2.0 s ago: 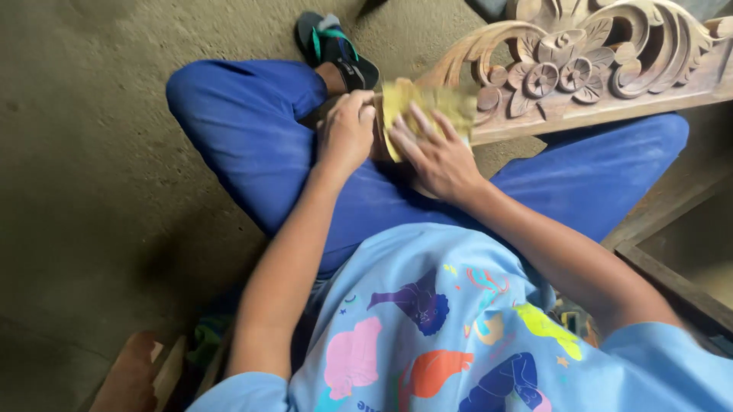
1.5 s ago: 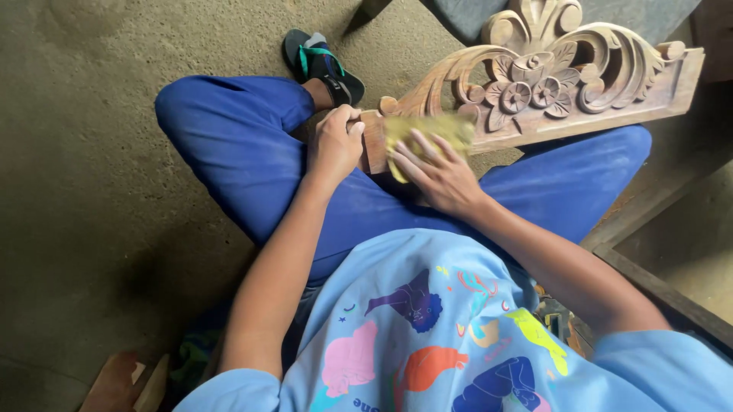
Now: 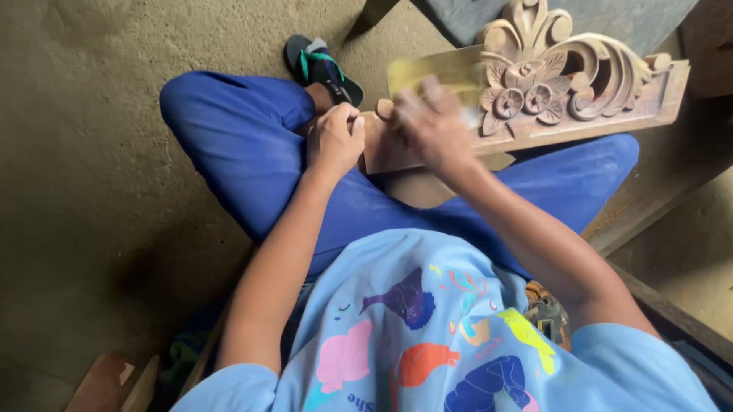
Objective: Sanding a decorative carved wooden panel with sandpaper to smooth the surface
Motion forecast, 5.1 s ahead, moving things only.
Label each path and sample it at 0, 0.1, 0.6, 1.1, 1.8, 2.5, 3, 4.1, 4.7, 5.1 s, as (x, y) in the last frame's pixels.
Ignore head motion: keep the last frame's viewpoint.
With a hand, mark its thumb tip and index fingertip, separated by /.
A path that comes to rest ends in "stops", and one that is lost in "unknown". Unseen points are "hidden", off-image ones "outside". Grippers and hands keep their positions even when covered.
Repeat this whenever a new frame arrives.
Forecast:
carved wooden panel: (525, 94) (523, 95) (533, 97) (517, 83) (517, 83) (520, 94) (523, 87) (528, 98) (520, 82) (507, 87)
yellow and grey sandpaper sheet: (435, 82) (440, 95) (486, 69) (401, 169) (377, 153) (407, 148) (446, 112) (458, 104) (459, 132) (389, 153)
left hand: (358, 124)/(355, 120) (358, 124)/(355, 120) (356, 124)/(352, 119) (394, 158)/(380, 133) (369, 141)/(362, 137) (372, 147)/(363, 113) (374, 143)/(364, 113) (374, 144)/(363, 115) (398, 148)/(397, 135) (365, 150)/(362, 154)
right hand: (410, 126)/(398, 104) (420, 118)/(403, 100) (458, 100)/(446, 83) (396, 155)/(399, 152) (382, 168)/(386, 141) (391, 133)/(401, 126) (437, 106)/(431, 97) (453, 75)/(448, 79) (450, 122)/(456, 106) (399, 158)/(411, 150)

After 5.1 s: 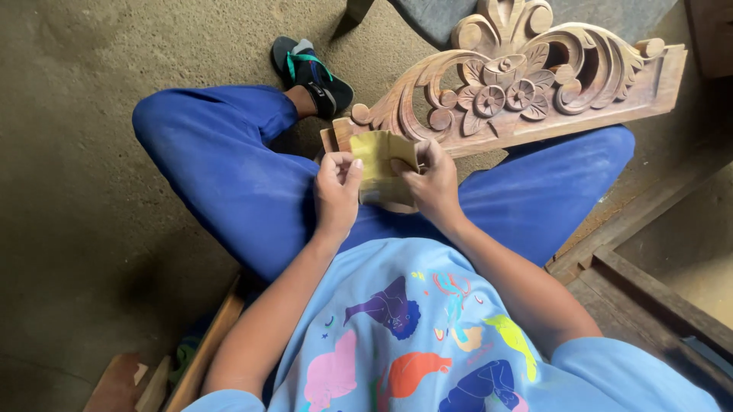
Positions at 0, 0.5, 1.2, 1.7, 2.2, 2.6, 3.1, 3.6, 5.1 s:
yellow and grey sandpaper sheet: (384, 162) (346, 177) (351, 176) (356, 165) (361, 172) (349, 184) (335, 147) (339, 140) (340, 148)
left hand: (359, 161)/(356, 165) (347, 157)/(342, 161) (364, 145)/(355, 141) (362, 133)/(358, 134) (361, 132)/(358, 133) (349, 143)/(344, 140) (350, 147)/(349, 143) (353, 142)/(344, 122) (364, 152)/(359, 135)
right hand: (394, 166)/(406, 158) (365, 201)/(358, 187) (451, 68)/(462, 63) (446, 70)/(459, 63) (444, 68)/(458, 63) (442, 73)/(457, 68) (446, 72)/(457, 70) (447, 72)/(458, 70) (449, 76)/(464, 72)

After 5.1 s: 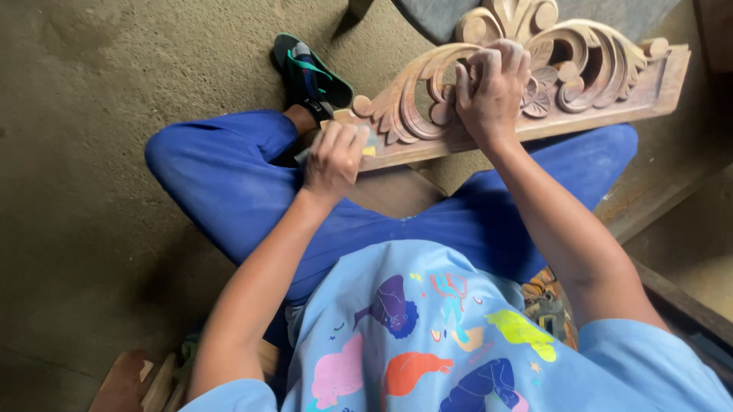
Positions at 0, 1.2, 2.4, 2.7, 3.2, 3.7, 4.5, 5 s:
yellow and grey sandpaper sheet: (348, 142) (340, 160) (343, 149) (308, 130) (320, 164) (350, 111) (378, 161) (402, 171)
left hand: (372, 145)/(367, 128) (369, 150)/(367, 146) (378, 149)/(381, 130) (339, 122)/(336, 108) (351, 149)/(353, 133) (375, 116)/(371, 89) (352, 120)/(365, 147) (371, 132)/(378, 146)
right hand: (460, 67)/(475, 63) (458, 61)/(473, 57) (463, 62)/(477, 59) (461, 62)/(475, 59) (461, 62)/(476, 61) (460, 55)/(475, 51) (388, 194)/(383, 179) (406, 193)/(396, 175)

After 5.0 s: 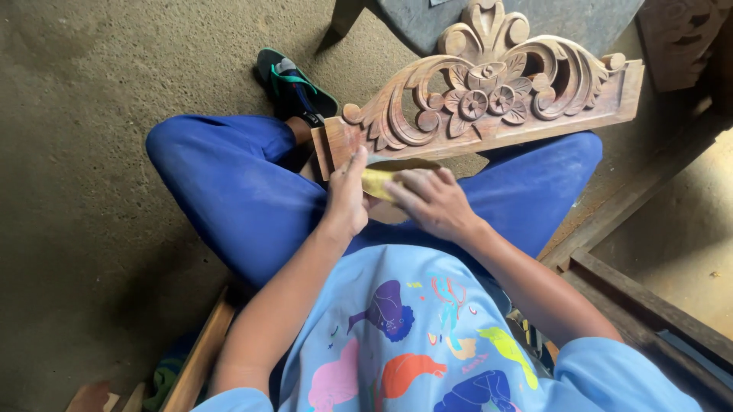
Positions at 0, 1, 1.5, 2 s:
yellow and grey sandpaper sheet: (392, 180) (418, 55) (369, 110) (470, 151)
left hand: (362, 142)/(368, 157) (335, 113)/(336, 92) (339, 117)/(341, 99) (387, 130)/(373, 111)
right hand: (396, 201)/(387, 183) (413, 97)/(402, 68) (379, 150)/(360, 132) (472, 163)/(480, 163)

